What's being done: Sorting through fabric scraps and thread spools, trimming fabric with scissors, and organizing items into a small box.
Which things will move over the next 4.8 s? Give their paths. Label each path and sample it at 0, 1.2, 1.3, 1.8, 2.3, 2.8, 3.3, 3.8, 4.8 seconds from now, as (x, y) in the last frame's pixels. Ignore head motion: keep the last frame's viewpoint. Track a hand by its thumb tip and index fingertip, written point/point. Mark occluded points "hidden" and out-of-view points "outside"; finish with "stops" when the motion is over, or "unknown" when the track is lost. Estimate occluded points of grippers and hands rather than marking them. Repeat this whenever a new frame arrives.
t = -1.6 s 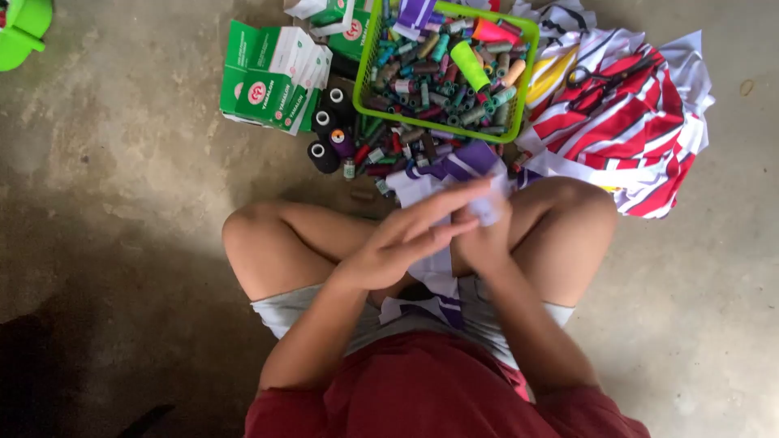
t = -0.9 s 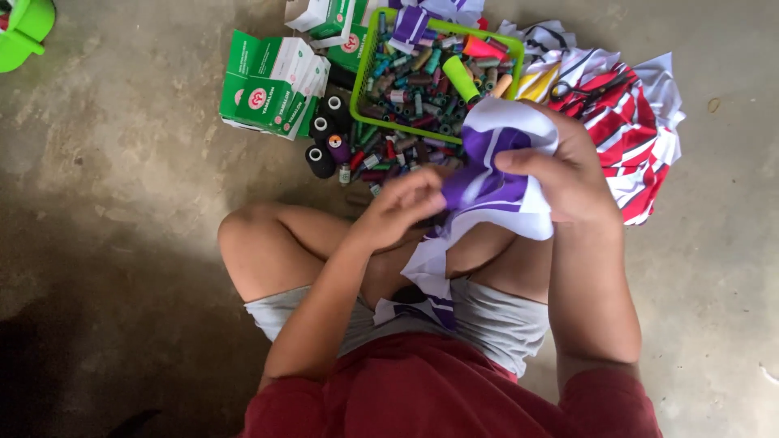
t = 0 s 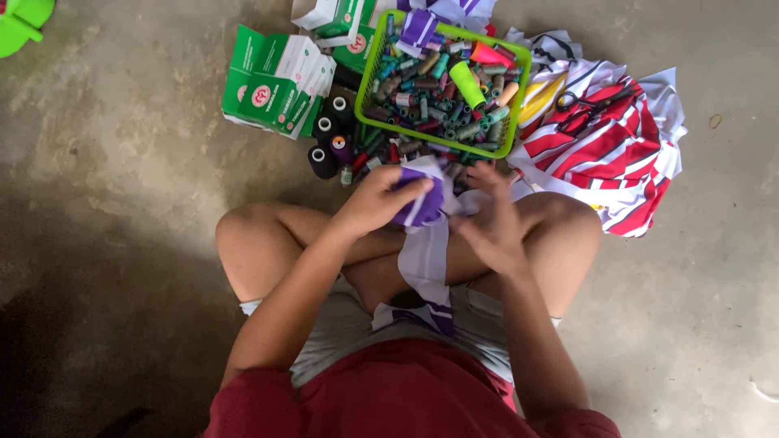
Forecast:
purple and white striped fabric piece: (424, 225) (461, 171) (441, 177) (440, 223) (435, 252) (440, 250) (442, 248) (440, 253) (399, 219)
black scissors: (589, 106) (589, 106) (589, 106) (589, 106) (589, 106) (589, 106) (593, 109) (576, 115) (411, 279)
right hand: (454, 213)/(480, 159) (510, 361)/(482, 355) (470, 343)/(457, 328) (460, 210)/(473, 170) (473, 205)/(468, 179) (574, 104)/(579, 108) (556, 113)/(589, 128) (584, 115)/(576, 113) (442, 315)/(419, 312)

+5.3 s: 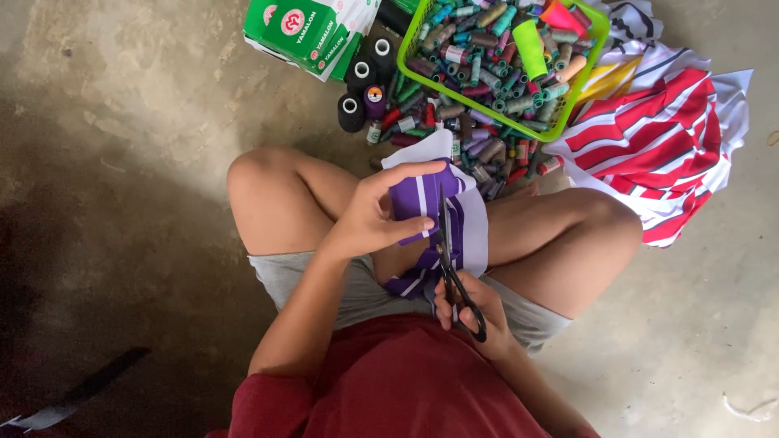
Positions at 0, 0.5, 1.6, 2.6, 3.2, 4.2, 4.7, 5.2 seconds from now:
purple and white striped fabric piece: (453, 217) (455, 224) (460, 222) (459, 222) (458, 222) (453, 221) (455, 225) (456, 234)
left hand: (434, 222)/(441, 164) (442, 236)/(450, 165) (446, 239)/(453, 161) (445, 240)/(453, 161) (446, 241)/(451, 163) (422, 202)/(426, 150) (430, 226)/(436, 159) (437, 247)/(445, 161)
right hand: (461, 310)/(435, 293) (461, 317)/(436, 294) (448, 317)/(437, 296) (439, 316)/(438, 300) (435, 310)/(436, 297) (449, 306)/(429, 294) (452, 311)/(430, 300) (451, 320)/(432, 297)

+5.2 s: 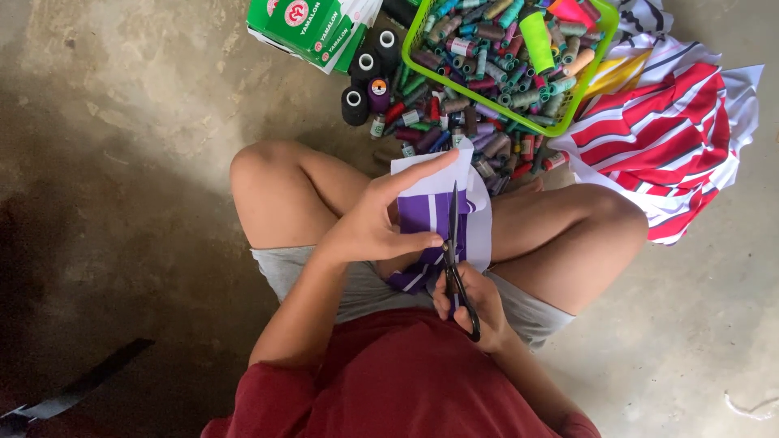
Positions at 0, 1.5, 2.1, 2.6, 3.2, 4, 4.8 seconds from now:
left hand: (444, 238)/(452, 150) (444, 242)/(448, 150) (445, 243)/(448, 152) (421, 182)/(444, 158) (432, 207)/(441, 150) (451, 243)/(438, 141) (442, 231)/(422, 126)
right hand: (456, 312)/(436, 290) (438, 307)/(438, 291) (433, 302)/(440, 293) (439, 305)/(433, 291) (446, 306)/(434, 297) (438, 313)/(429, 288) (423, 289)/(431, 286)

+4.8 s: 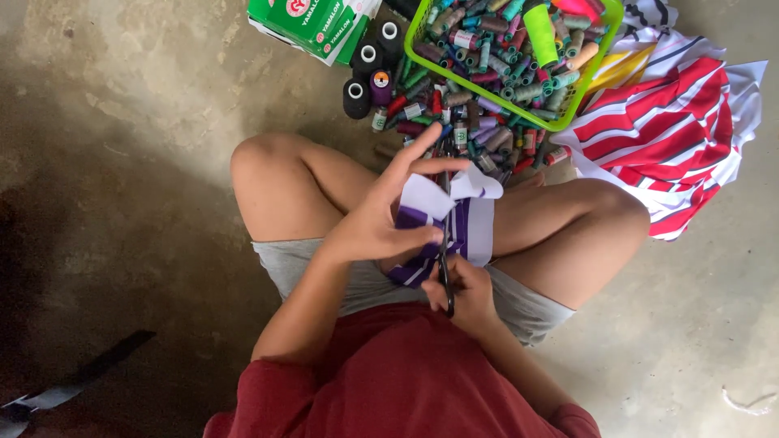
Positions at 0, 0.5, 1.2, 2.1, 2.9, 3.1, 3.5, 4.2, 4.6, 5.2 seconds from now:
black scissors: (443, 253) (629, 123) (604, 138) stops
narrow purple strip with white stripe: (414, 225) (427, 204) (469, 183) (499, 193) (487, 220) (460, 193) (448, 240) (451, 227) (454, 205) (472, 129)
left hand: (445, 223)/(427, 117) (437, 180)/(448, 150) (513, 124)/(539, 106) (459, 231)/(472, 226) (512, 214)/(533, 212) (495, 151)/(512, 143) (445, 244)/(462, 238) (422, 208)/(455, 225) (465, 209)/(470, 202) (374, 176)/(369, 153)
right hand: (424, 283)/(432, 280) (612, 141)/(614, 150) (446, 224)/(442, 197) (549, 173)/(533, 153) (473, 244)/(470, 199) (423, 247)/(408, 248) (481, 210)/(445, 224) (458, 242)/(448, 225) (485, 218)/(490, 192) (487, 127)/(486, 127)

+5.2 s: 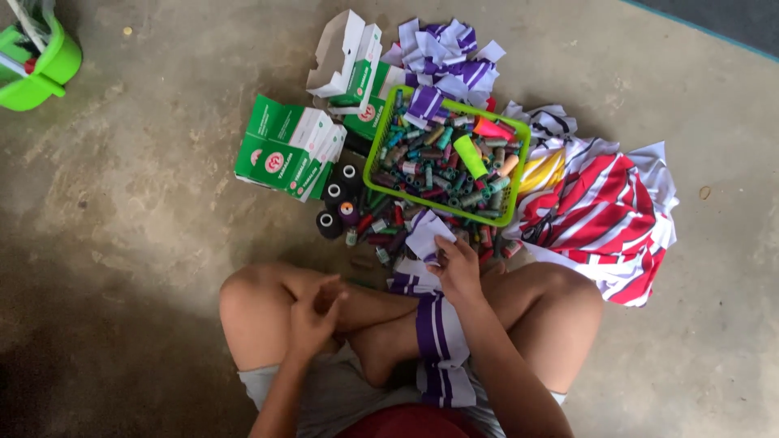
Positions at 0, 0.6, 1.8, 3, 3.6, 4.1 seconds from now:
purple and white striped fabric piece: (441, 331) (441, 331) (441, 331) (441, 331) (427, 325) (414, 317)
narrow purple strip with white stripe: (428, 236) (441, 82) (454, 63) (454, 63) hidden hidden
folded purple and white fabric scrap: (424, 106) (424, 106) (435, 71) (444, 75) hidden hidden
left hand: (344, 294)/(338, 274) (346, 274)/(346, 261) (340, 266)/(343, 256) (430, 308)/(443, 286) (410, 301)/(405, 296) (410, 258)/(403, 248)
right hand: (438, 236)/(439, 234) (448, 100)/(450, 94) (451, 93)/(444, 94) (451, 239)/(455, 223) (434, 317)/(437, 316) (423, 368)/(424, 366)

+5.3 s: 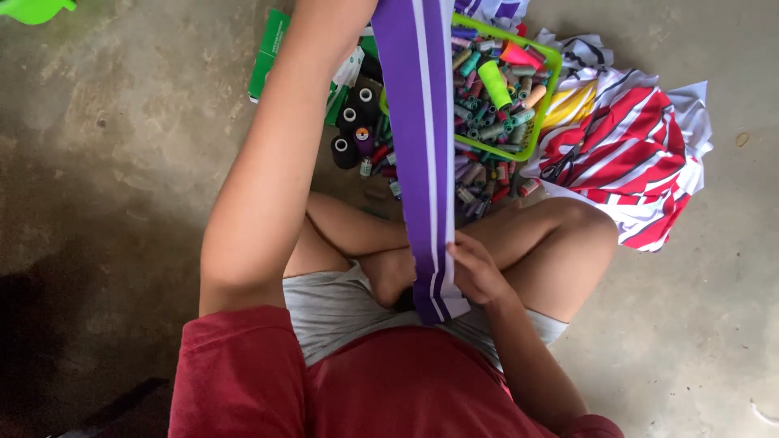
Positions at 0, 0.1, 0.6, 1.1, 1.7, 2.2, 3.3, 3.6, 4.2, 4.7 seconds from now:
purple and white striped fabric piece: (422, 134) (425, 134) (429, 159) (457, 204) (412, 246) (441, 238) (437, 76) outside outside hidden
left hand: (430, 19)/outside (433, 28)/(433, 0) (464, 124)/(465, 86) (408, 225)/(414, 211) (413, 236)/(414, 226) (413, 236)/(426, 246) (390, 210)/(391, 205) (388, 208)/(390, 203) (390, 212)/(388, 208) (358, 194)/(352, 199)
right hand: (449, 245)/(428, 228) (450, 251)/(428, 223) (459, 216)/(428, 206) (461, 193)/(464, 168) (441, 248)/(427, 226) (471, 242)/(418, 243) (449, 69)/(450, 68) outside (440, 106)/(435, 105) (425, 213)/(441, 225)

